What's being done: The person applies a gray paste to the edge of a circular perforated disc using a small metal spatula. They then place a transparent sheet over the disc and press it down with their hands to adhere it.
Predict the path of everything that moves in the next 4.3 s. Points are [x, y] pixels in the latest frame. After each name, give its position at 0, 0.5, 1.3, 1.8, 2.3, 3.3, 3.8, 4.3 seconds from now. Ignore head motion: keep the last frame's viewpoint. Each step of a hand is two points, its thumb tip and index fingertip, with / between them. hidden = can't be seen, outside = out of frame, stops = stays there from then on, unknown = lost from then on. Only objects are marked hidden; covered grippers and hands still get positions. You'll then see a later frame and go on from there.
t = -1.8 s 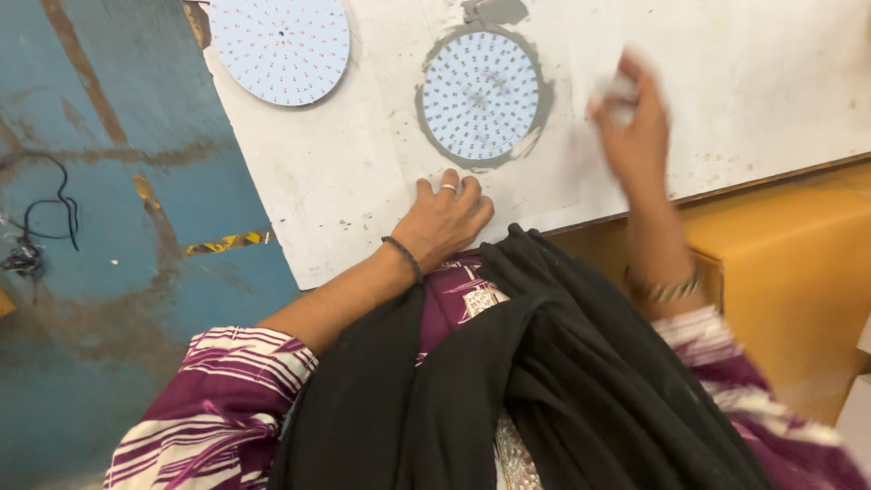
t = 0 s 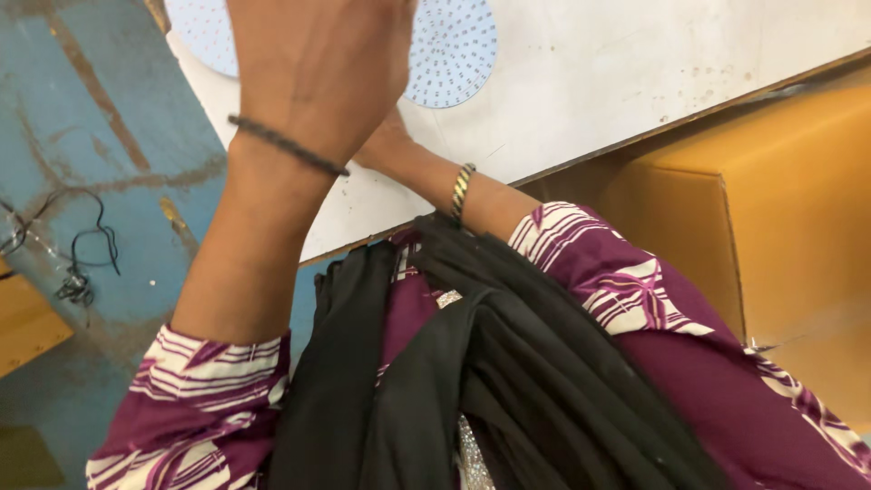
transparent sheet with gray paste ring: hidden outside outside outside outside [481, 48] stops
pale blue perforated disc: [210, 22] [210, 22] outside [211, 70] [506, 59] [466, 39] [465, 34] [466, 30]
right hand: [323, 123]/[321, 85] [497, 29]/outside [292, 45]/outside [304, 93]/[264, 81] [454, 108]/[457, 95] [513, 83]/[516, 25] [534, 64]/[539, 18] [542, 53]/[541, 27]

